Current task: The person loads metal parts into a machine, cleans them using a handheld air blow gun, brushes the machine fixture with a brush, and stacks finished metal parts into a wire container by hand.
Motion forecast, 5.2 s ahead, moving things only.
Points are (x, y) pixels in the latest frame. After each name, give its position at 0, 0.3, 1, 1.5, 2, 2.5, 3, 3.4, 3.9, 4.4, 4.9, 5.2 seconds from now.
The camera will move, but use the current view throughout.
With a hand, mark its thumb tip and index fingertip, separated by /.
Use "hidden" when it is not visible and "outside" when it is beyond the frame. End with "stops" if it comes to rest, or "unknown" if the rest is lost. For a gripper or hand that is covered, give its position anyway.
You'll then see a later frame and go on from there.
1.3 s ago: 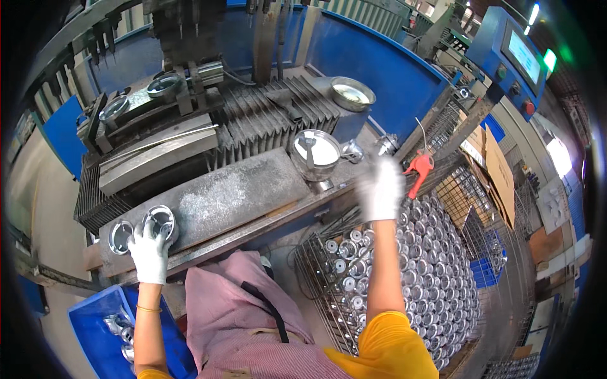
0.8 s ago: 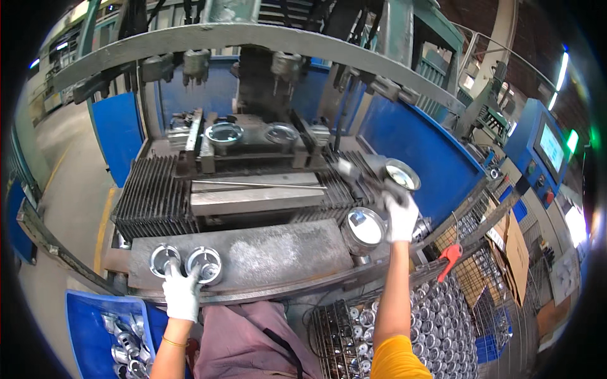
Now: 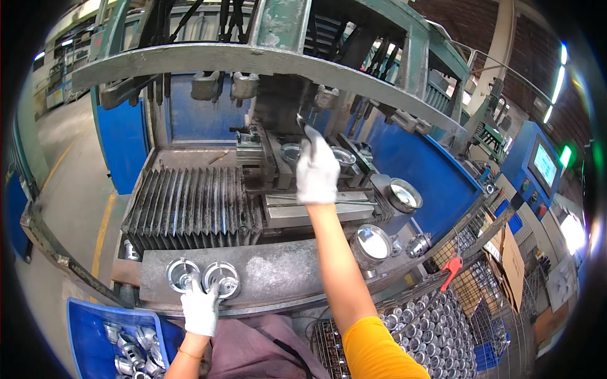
small dark brush: (304, 127) (367, 149) (385, 186) (241, 169) (216, 173) (159, 193) (216, 210) (376, 238) (371, 239) hidden hidden hidden
shiny cup-shaped metal part: (183, 275) (182, 276) (178, 276) (185, 273) (185, 274) (184, 273) (189, 273) (182, 267) (174, 265) (359, 346) (321, 353) (322, 354)
shiny cup-shaped metal part: (221, 280) (219, 281) (217, 284) (221, 282) (219, 284) (227, 280) (228, 283) (219, 280) (204, 277) (394, 360) outside outside
left hand: (214, 298)/(215, 284) (211, 304)/(212, 287) (205, 302)/(209, 285) (210, 294)/(213, 284) (211, 296)/(214, 287) (210, 294)/(204, 280) (216, 296)/(220, 284) (201, 295)/(208, 284) (184, 281)/(192, 273) (347, 357)/(360, 337) (315, 354)/(334, 337) (315, 355)/(333, 339)
right hand: (307, 142)/(309, 131) (381, 161)/(383, 152) (395, 190)/(399, 182) (245, 172)/(243, 165) (222, 191)/(227, 177) (164, 199)/(163, 182) (236, 240)/(232, 223) (384, 247)/(382, 244) (351, 252)/(360, 242) (371, 366)/(392, 348) outside outside

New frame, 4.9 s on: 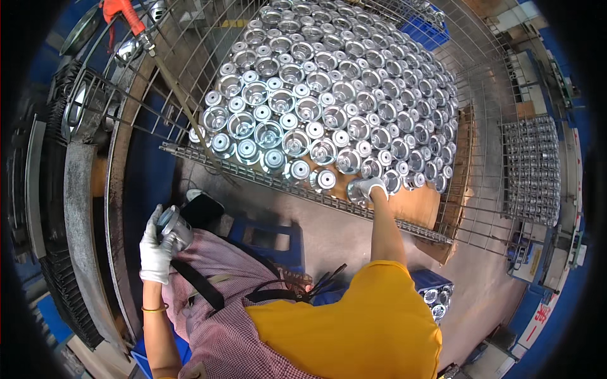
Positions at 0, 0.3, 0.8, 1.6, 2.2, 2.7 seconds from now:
shiny cup-shaped metal part: (175, 230) (178, 228) (186, 219) (387, 201) (373, 199) (366, 196)
left hand: (173, 238)/(161, 206) (176, 238)/(165, 206) (180, 230)/(167, 201) (171, 241)/(159, 222) (171, 260)/(164, 240) (170, 268)/(158, 250)
right hand: (353, 185)/(363, 187) (348, 188)/(357, 186) (344, 168)/(359, 170) (378, 198)/(382, 194) (366, 194)/(371, 191) (362, 190)/(371, 191)

